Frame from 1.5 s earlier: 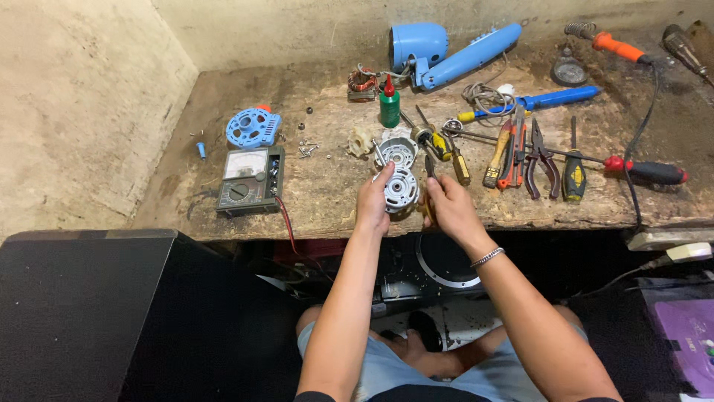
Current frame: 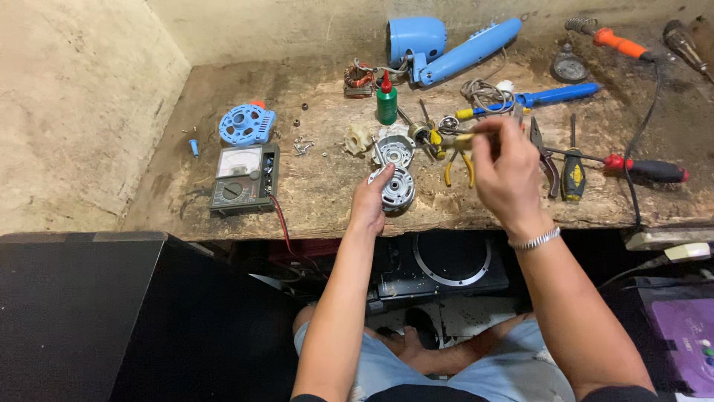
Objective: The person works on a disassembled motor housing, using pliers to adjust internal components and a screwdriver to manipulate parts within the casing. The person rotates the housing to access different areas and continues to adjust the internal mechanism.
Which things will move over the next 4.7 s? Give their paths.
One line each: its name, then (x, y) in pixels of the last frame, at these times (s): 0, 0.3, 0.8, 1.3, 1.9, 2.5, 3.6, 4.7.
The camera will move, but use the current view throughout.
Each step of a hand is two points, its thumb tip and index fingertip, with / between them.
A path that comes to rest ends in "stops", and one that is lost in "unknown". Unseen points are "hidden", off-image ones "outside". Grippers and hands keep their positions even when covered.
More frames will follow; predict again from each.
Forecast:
screwdriver with translucent yellow handle: (455, 141) (433, 173) (415, 179) (411, 182) (412, 190) (412, 187) (451, 137) (464, 146)
left hand: (394, 164)/(394, 169) (393, 164)/(393, 170) (398, 165)/(395, 171) (397, 162)/(395, 171) (396, 164)/(395, 175) (402, 168)/(399, 178) (394, 168)/(395, 176) (376, 163)/(400, 175)
right hand: (477, 138)/(472, 134) (451, 166)/(444, 163) (425, 170)/(422, 169) (409, 178)/(410, 172) (413, 194)/(410, 186) (414, 181)/(413, 169) (468, 127)/(471, 122) (407, 191)/(409, 179)

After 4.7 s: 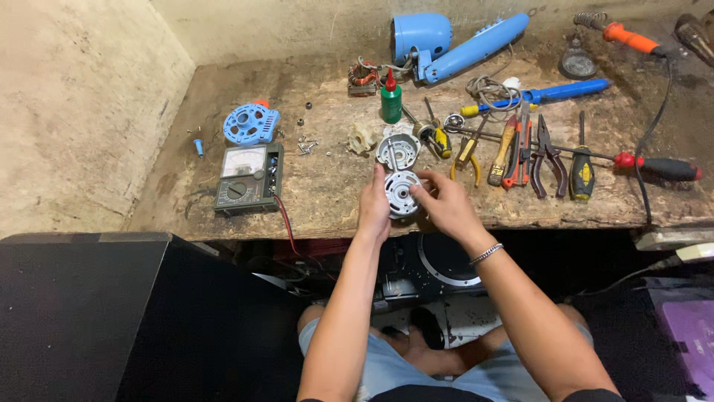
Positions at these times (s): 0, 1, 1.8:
round silver motor housing with shaft: (402, 193) (404, 179) (389, 180)
left hand: (380, 161)/(405, 173) (402, 181)/(393, 161) (387, 174)/(378, 167)
right hand: (412, 190)/(414, 178) (435, 179)/(430, 158) (376, 101)/(398, 68)

